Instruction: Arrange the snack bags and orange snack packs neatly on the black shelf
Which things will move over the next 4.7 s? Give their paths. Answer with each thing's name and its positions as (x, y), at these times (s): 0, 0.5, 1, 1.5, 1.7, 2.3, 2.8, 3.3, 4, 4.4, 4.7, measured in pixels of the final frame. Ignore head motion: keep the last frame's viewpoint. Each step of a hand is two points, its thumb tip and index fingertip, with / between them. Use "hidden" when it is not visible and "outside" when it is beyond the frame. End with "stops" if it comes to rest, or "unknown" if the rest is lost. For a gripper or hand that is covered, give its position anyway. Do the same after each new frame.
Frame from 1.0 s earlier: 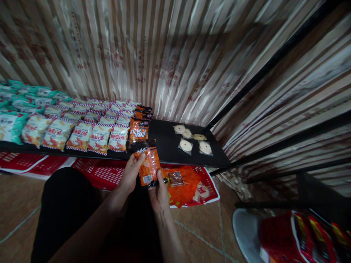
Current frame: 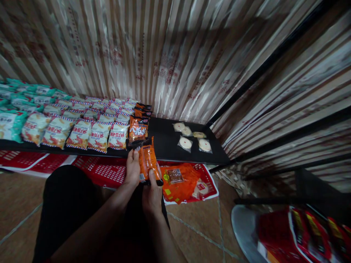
orange snack bag with black edges: (148, 163) (146, 162) (143, 159) (138, 161) (137, 161) (135, 165) (145, 157) (145, 140) (141, 139) stops
right hand: (152, 171)/(156, 161) (146, 175)/(155, 164) (140, 176)/(147, 162) (136, 189)/(136, 165) (132, 190)/(132, 167) (137, 176)/(145, 162) (143, 168)/(150, 160) (143, 151)/(149, 145) (139, 148)/(146, 141) stops

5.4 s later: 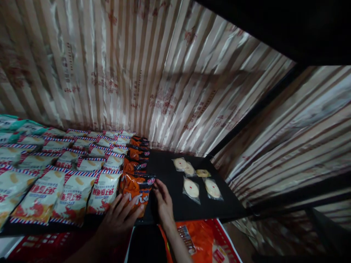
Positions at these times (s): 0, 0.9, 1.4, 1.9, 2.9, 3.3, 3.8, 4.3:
right hand: (156, 190)/(156, 180) (142, 163)/(142, 159) (142, 161)/(144, 158) (142, 158)/(144, 156) (143, 167)/(141, 163) (143, 165)/(143, 163) (142, 166)/(142, 161) (141, 172)/(141, 170)

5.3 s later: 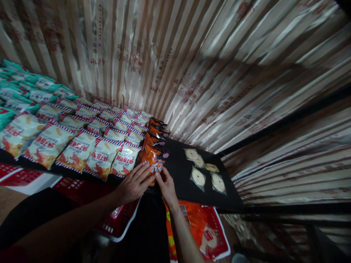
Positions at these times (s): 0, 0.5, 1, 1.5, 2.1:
left hand: (147, 183)/(156, 176) (141, 193)/(151, 186) (140, 198)/(149, 193) (142, 190)/(152, 180) (143, 181)/(148, 168)
right hand: (156, 173)/(156, 167) (159, 172)/(159, 170) (157, 173)/(159, 171) (155, 174)/(158, 165) (158, 166)/(154, 158)

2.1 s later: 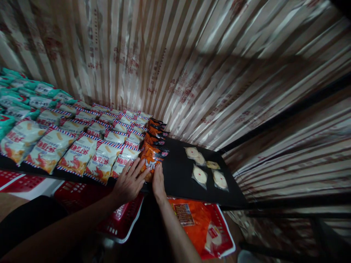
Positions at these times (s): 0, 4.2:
left hand: (145, 181)/(150, 168) (146, 190)/(153, 180)
right hand: (159, 165)/(155, 158) (168, 157)/(159, 152)

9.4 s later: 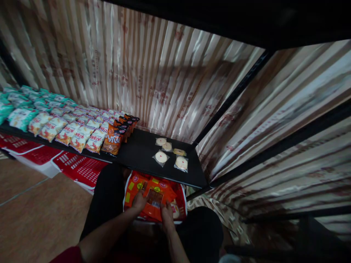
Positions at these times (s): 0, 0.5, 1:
flat orange snack pack with clear window: (155, 198) (152, 203) (150, 208)

